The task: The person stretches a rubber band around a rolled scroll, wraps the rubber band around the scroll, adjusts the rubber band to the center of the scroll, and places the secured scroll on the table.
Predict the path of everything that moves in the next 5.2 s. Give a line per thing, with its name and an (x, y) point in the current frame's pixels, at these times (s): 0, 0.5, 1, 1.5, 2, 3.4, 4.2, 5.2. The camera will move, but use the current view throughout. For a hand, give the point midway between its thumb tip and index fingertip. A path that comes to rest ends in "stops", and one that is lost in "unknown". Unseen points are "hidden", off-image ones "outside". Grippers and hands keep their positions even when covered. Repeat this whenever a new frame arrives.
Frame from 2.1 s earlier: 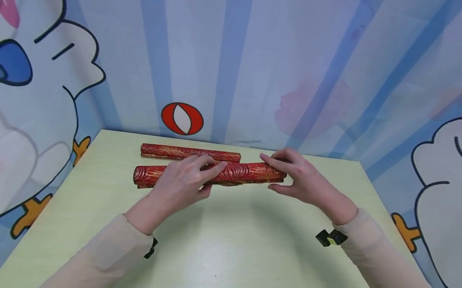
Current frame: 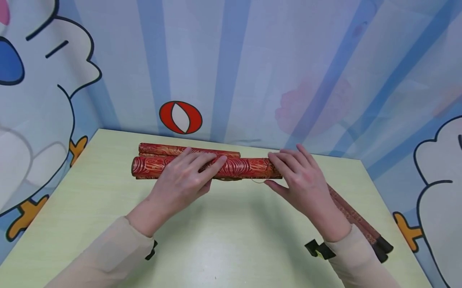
red and gold rolled scroll: (208, 168) (210, 168) (212, 168) (215, 169) (217, 169) (229, 158) stops
left hand: (218, 167) (221, 166) (223, 167) (225, 169) (226, 169) (212, 155) (210, 156) (209, 157)
right hand: (264, 167) (257, 167) (257, 165) (260, 165) (263, 165) (274, 159) (274, 157) (266, 160)

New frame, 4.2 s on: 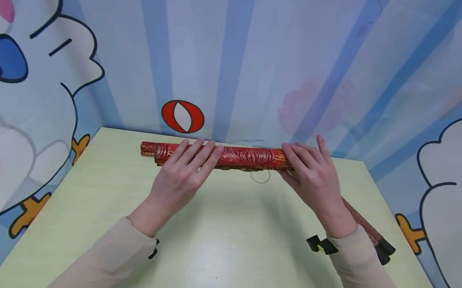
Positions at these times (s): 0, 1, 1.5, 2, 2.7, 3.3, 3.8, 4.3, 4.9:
thin yellow rubber band: (275, 158) (273, 161) (269, 165) (265, 166) (268, 165) (268, 167) stops
right hand: (277, 157) (268, 160) (271, 163) (260, 163) (264, 162) (264, 162) (260, 162) (260, 161) (254, 164)

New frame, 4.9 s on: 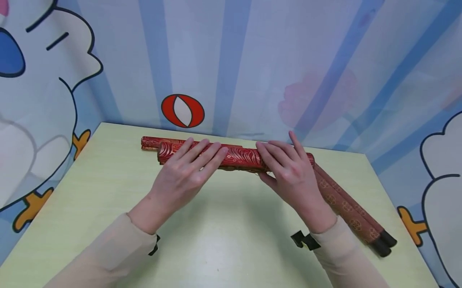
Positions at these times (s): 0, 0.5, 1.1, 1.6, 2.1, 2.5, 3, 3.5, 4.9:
thin yellow rubber band: (266, 161) (267, 161) (259, 159) (260, 161) (258, 161) (258, 161) (258, 160) (257, 160) (254, 157)
right hand: (255, 158) (264, 158) (256, 158) (255, 158) (254, 159) (255, 157) (250, 156) stops

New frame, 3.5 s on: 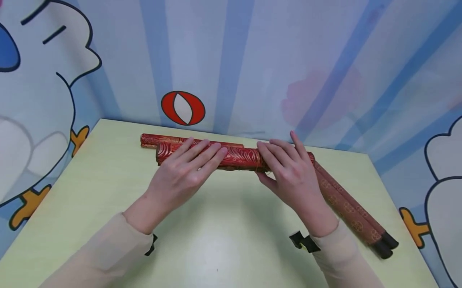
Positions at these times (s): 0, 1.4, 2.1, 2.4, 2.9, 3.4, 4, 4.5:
left hand: (218, 157) (221, 154) (224, 155) (223, 154) (223, 154) (224, 153) stops
right hand: (255, 158) (253, 155) (247, 155) (255, 155) (250, 154) (245, 153) (251, 154) (245, 152)

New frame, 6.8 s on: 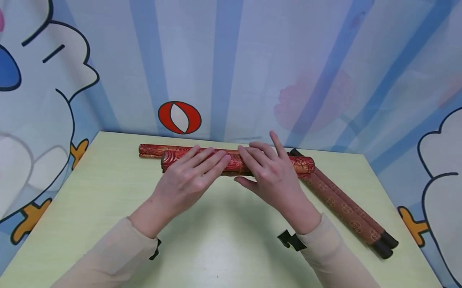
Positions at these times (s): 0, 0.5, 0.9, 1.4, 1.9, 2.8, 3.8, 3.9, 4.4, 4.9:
red and gold rolled scroll: (238, 164) (211, 167) (192, 167) (188, 171) (188, 168) (189, 171) stops
thin yellow rubber band: (240, 165) (215, 167) (195, 167) (190, 171) stops
left hand: (220, 164) (200, 167) (185, 169) (181, 169) (182, 165) (181, 167) (192, 168) (196, 170) (208, 180) (211, 184)
right hand: (237, 163) (246, 169) (252, 178) (254, 187) (255, 190) (255, 194) (258, 189) (258, 187) (257, 180) (255, 177)

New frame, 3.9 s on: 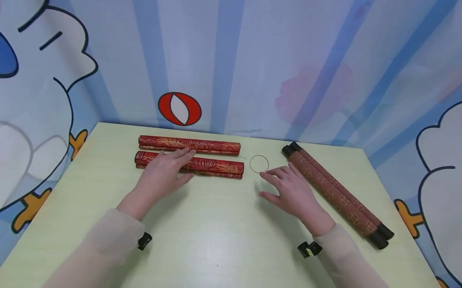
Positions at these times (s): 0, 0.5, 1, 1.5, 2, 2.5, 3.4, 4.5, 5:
thin yellow rubber band: (259, 164) (259, 164) (259, 164) (259, 164) (258, 163) (257, 163) (254, 177) (243, 179) (238, 183)
left hand: (196, 163) (208, 173) (211, 177) (213, 177) (214, 179) (216, 179) (229, 172) (237, 173) (239, 172)
right hand: (258, 181) (257, 173) (255, 170) (256, 171) (256, 169) (256, 167) (257, 168) (249, 171) (245, 173)

